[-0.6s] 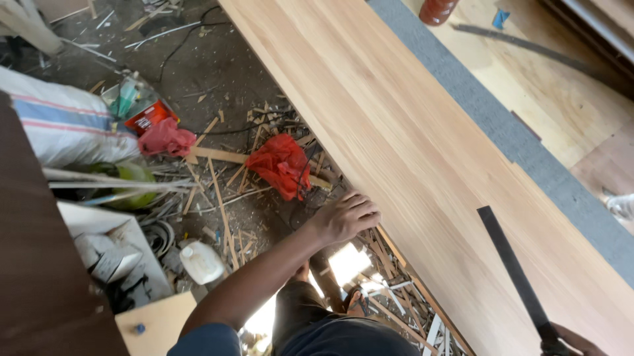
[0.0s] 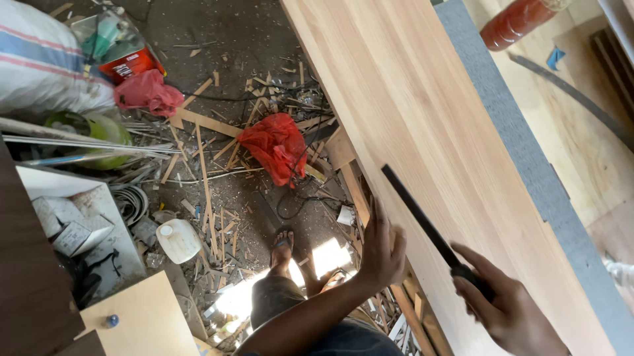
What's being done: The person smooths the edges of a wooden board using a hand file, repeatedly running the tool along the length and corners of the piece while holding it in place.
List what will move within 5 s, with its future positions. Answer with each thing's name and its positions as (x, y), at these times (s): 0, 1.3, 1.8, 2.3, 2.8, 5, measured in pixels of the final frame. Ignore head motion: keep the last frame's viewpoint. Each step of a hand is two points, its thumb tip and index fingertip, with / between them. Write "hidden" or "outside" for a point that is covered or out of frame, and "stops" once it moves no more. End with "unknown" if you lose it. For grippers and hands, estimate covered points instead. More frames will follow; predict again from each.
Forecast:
black flat hand file: (436, 237) (357, 137) (379, 181) (408, 261) (437, 303) hidden
left hand: (400, 226)/(375, 195) (331, 148)/(320, 104) (339, 172)/(336, 138) (364, 246)/(364, 212) (382, 277)/(386, 247) (342, 111)/(348, 111)
right hand: (456, 283)/(449, 246) (377, 167)/(360, 149) (405, 214)/(385, 197) (434, 298)/(419, 267) (465, 352)/(447, 314) unknown

